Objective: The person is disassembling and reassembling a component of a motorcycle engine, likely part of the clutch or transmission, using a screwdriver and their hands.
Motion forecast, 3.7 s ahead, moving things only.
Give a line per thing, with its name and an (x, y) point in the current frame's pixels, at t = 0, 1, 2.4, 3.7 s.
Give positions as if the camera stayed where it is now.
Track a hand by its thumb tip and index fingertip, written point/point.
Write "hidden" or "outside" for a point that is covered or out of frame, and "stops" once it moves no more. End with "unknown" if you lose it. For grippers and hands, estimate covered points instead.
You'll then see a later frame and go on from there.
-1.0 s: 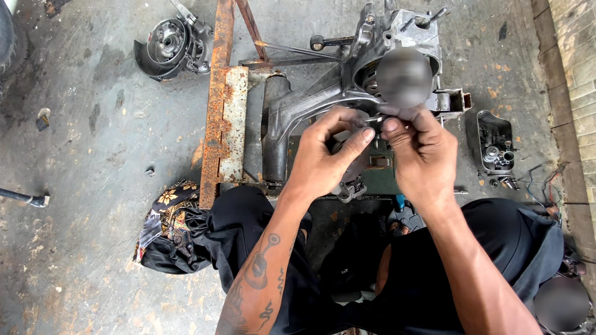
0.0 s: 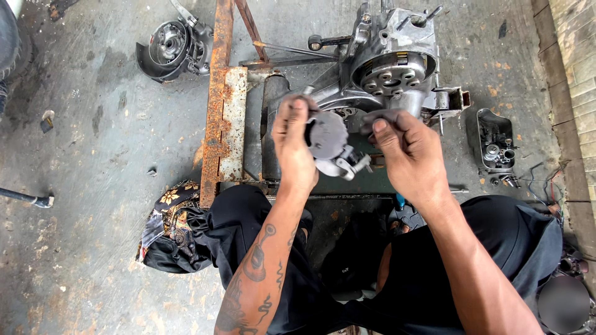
round metal engine component with spring and lever: (330, 140) (297, 133) (296, 131) (302, 139)
small gray piece of sandpaper: (376, 120) (365, 129) (365, 129) (356, 159)
left hand: (295, 100)/(313, 106) (259, 107)/(269, 112) (257, 108)/(273, 114) (263, 125)/(264, 116)
right hand: (379, 119)/(367, 118) (345, 142)/(346, 137) (354, 139)/(358, 133) (361, 140)/(351, 161)

